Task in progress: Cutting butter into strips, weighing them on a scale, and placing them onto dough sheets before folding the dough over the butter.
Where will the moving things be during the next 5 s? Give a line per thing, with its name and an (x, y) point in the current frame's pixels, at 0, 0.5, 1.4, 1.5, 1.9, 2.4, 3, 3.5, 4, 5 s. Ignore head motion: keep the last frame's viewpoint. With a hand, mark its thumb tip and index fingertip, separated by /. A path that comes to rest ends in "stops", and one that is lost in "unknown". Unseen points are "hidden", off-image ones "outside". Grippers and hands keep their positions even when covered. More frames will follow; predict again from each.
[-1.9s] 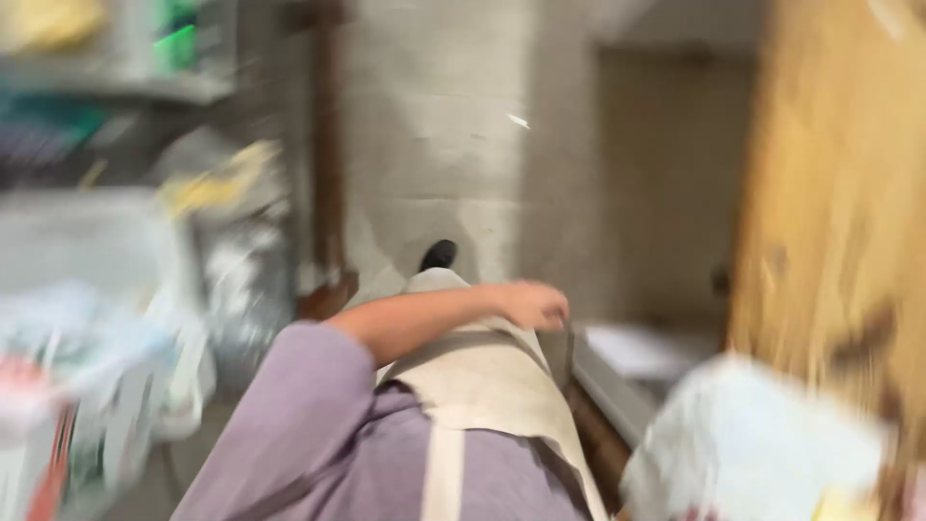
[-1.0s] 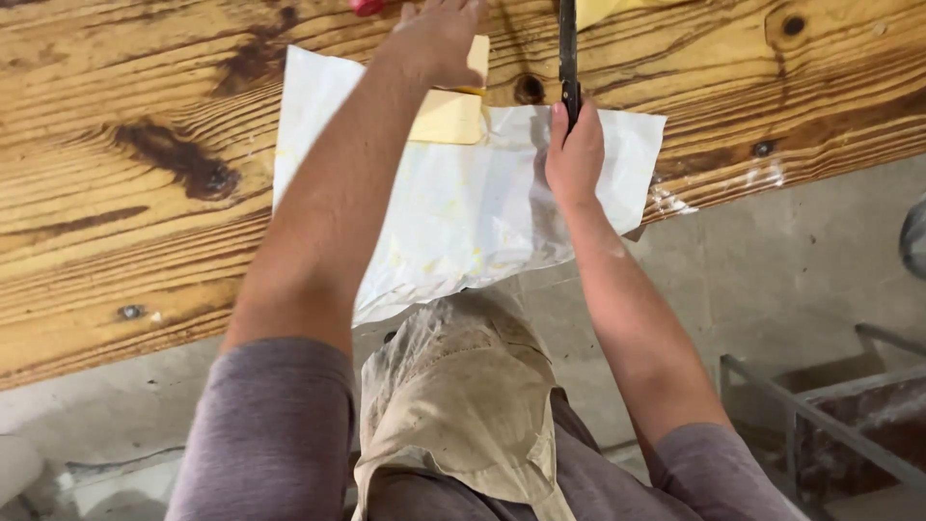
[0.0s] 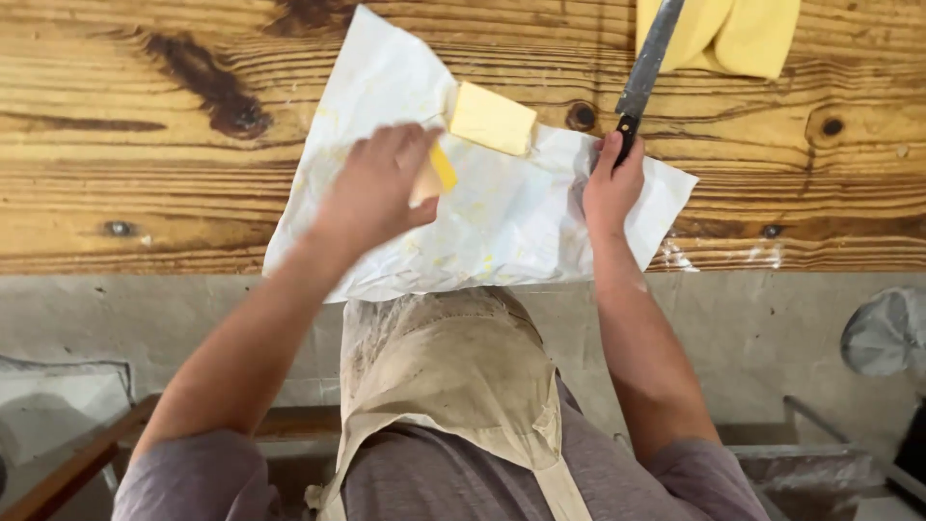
black-handled knife: (648, 69) (637, 74) (610, 64) (612, 65) (641, 64) (482, 166) (451, 202) (462, 201) (469, 162) (456, 198)
yellow butter block: (431, 174) (423, 199) (423, 199) (423, 199) (423, 199) (423, 199) (423, 199) (429, 180) (454, 149) (446, 176)
yellow butter block: (492, 119) (492, 119) (485, 105) (484, 110) (495, 152) (488, 134) stops
left hand: (433, 196)/(446, 134) (486, 153)/(479, 101) (493, 124)/(500, 70) (482, 133)/(503, 80) (489, 189)/(517, 121) (335, 76)/(338, 82) (347, 85)/(331, 69) (342, 122)/(307, 94) (389, 207)/(383, 178) (382, 140)/(439, 143)
right hand: (617, 138)/(610, 142) (610, 122)/(626, 129) (603, 96)/(623, 102) (605, 94)/(624, 101) (632, 88)/(653, 97) (532, 229)/(548, 230) (484, 235)/(508, 223) (479, 222)/(500, 206) (514, 206)/(514, 234) (488, 251)/(489, 271)

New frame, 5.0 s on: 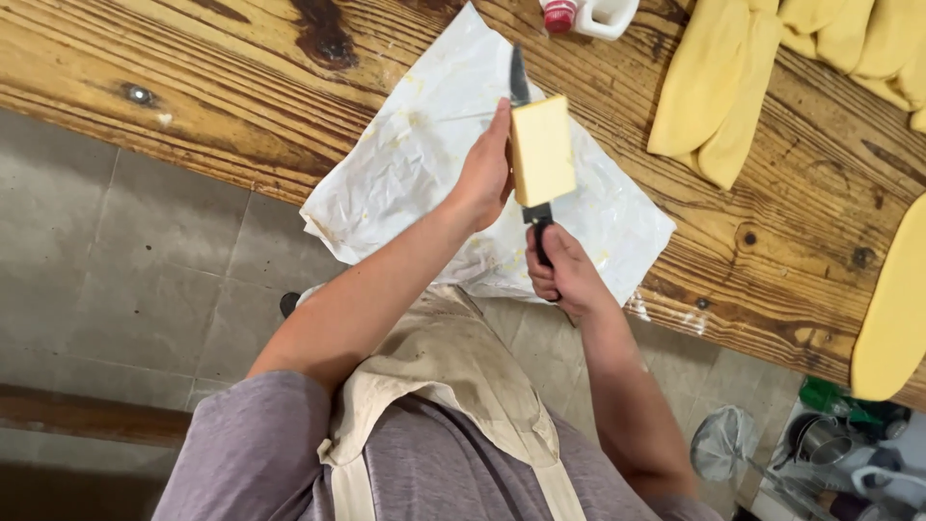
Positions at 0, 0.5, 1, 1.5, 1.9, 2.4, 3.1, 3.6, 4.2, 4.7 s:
black-handled knife: (531, 177) (504, 158) (517, 175) (640, 234) (552, 189) (437, 169) (446, 178) (449, 170) (449, 170) (426, 225)
yellow butter block: (543, 151) (515, 149) (530, 173) (673, 226) (551, 176) (405, 142) (421, 159) (425, 156) (433, 158) (448, 185)
yellow butter slice: hidden hidden hidden (483, 149) (496, 139) stops
left hand: (504, 102)/(537, 126) (473, 97)/(514, 125) (499, 117)/(542, 144) (453, 101)/(501, 134) (472, 115)/(477, 110) (421, 138)/(418, 129) (417, 134)/(426, 135) (419, 126)/(429, 128) (425, 127)/(441, 132) (447, 163)/(469, 175)
right hand: (548, 227)/(532, 251) (514, 224)/(509, 249) (523, 245)/(506, 264) (613, 258)/(581, 268) (547, 247)/(553, 243) (457, 247)/(473, 219) (459, 255)/(474, 227) (467, 250)/(481, 220) (478, 248)/(488, 215) (499, 262)/(497, 229)

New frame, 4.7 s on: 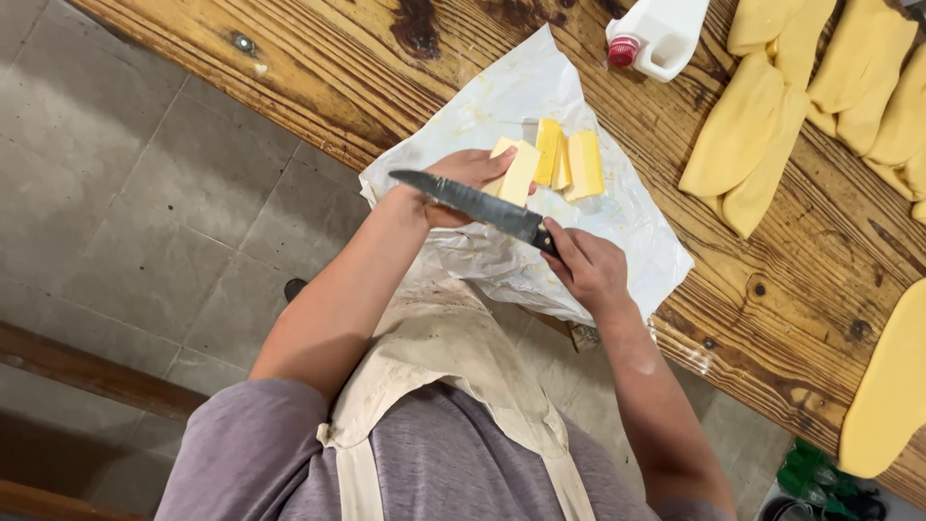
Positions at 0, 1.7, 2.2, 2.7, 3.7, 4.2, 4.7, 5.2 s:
black-handled knife: (480, 207) hidden hidden (630, 228) (643, 214) (641, 241) (718, 215) (709, 213)
white butter wrapper paper: (527, 191) (527, 191) (527, 191) (527, 191) (525, 181) (498, 134) (480, 149) (469, 146)

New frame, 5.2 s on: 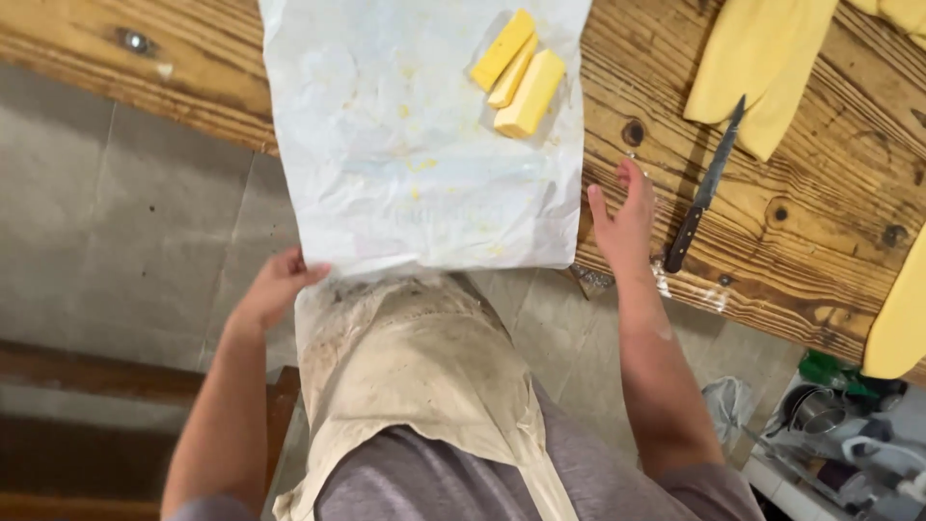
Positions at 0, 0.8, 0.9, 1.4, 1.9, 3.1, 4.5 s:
white butter wrapper paper: (431, 130) (427, 125) (434, 130) (434, 120) (434, 120) (445, 132) (428, 57)
yellow butter block: (531, 94) (548, 101) (571, 101) (458, 111) (458, 111) (458, 111) hidden
yellow butter slice: (501, 49) (501, 49) (501, 49) (501, 49) (493, 76) (409, 118) hidden
thin butter slice: (514, 71) (514, 71) (514, 71) (514, 71) (503, 90) (432, 126) hidden
left hand: (334, 273)/(328, 258) (416, 197)/(418, 159) (416, 199)/(418, 161) (417, 193)/(416, 162) (416, 194)/(415, 161) (376, 247)/(363, 221) (421, 170)/(443, 52)
right hand: (594, 183)/(625, 160) (539, 125)/(571, 75) (573, 110)/(589, 82) (467, 86)/(516, 21) (522, 83)/(484, 59) (559, 241)/(596, 233) (464, 163)/(447, 47)

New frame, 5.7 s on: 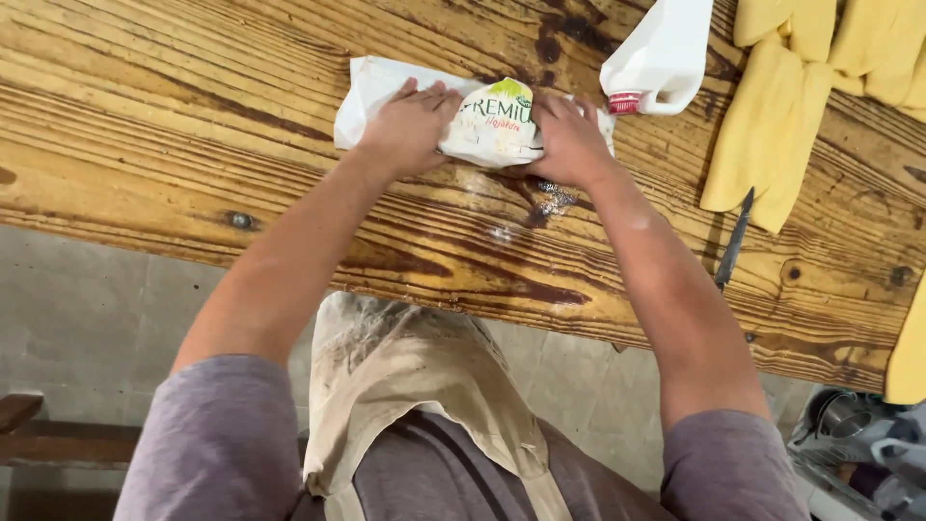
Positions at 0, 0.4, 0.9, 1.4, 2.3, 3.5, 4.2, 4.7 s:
white butter wrapper paper: (477, 122) (474, 152) (452, 108) (480, 194) outside hidden hidden hidden
left hand: (440, 161)/(461, 97) (454, 152)/(440, 93) (423, 142)/(433, 76) (441, 279)/(418, 207) outside outside outside outside
right hand: (514, 176)/(525, 112) (520, 151)/(532, 96) (525, 158)/(515, 96) (497, 192)/(488, 161) outside outside outside outside

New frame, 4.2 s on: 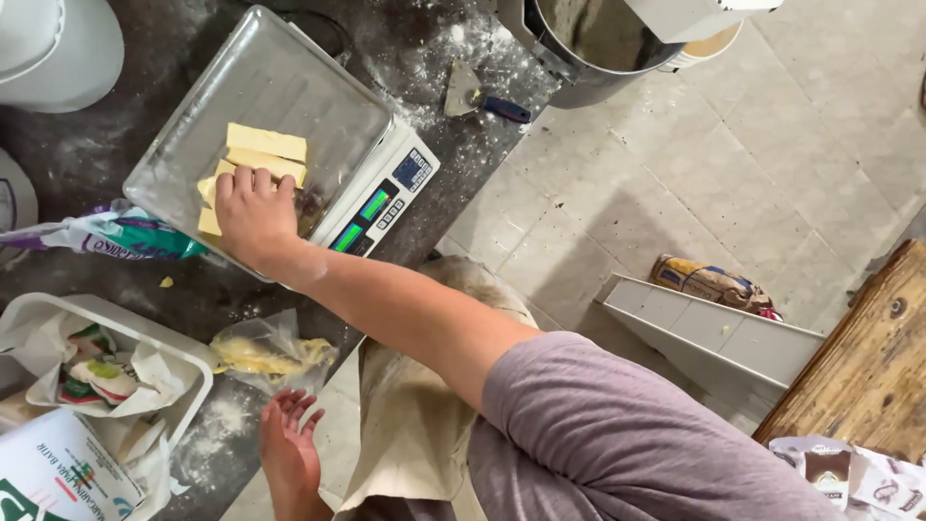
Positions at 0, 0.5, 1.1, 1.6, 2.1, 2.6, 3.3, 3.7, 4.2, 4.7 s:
bunch of butter slices: (220, 203) (220, 199) (211, 245) (263, 322) (279, 311) (257, 297) (239, 341) (255, 377) (219, 408) (218, 401)
yellow butter slice: (268, 142) (268, 142) (268, 142) (268, 142) (277, 150) (248, 175) (237, 322) (249, 355) (209, 395) (208, 386)
wide butter slice: hidden hidden (252, 190) (252, 190) (252, 190) (252, 190) (262, 192) (246, 194) (236, 208) (251, 176)
narrow butter slice: hidden hidden hidden (252, 220) (252, 220) (252, 220) (252, 220) (252, 220) (249, 226) (251, 187)
left hand: (274, 405)/(287, 391) (237, 355)/(248, 345) (147, 247)/(192, 216) (213, 341)/(237, 302) (235, 331)/(245, 294) (216, 315)/(233, 278) (219, 356)/(210, 314) (230, 397)/(220, 359) (196, 439)/(187, 384) (193, 432)/(187, 376)
right hand: (228, 219)/(229, 184) (244, 213)/(225, 177) (220, 145)/(232, 65) (277, 193)/(241, 104) (285, 187)/(295, 132) (269, 194)/(262, 163) (309, 212)/(260, 166) (255, 239)/(232, 151) (260, 247)/(212, 160) (249, 214)/(219, 134)

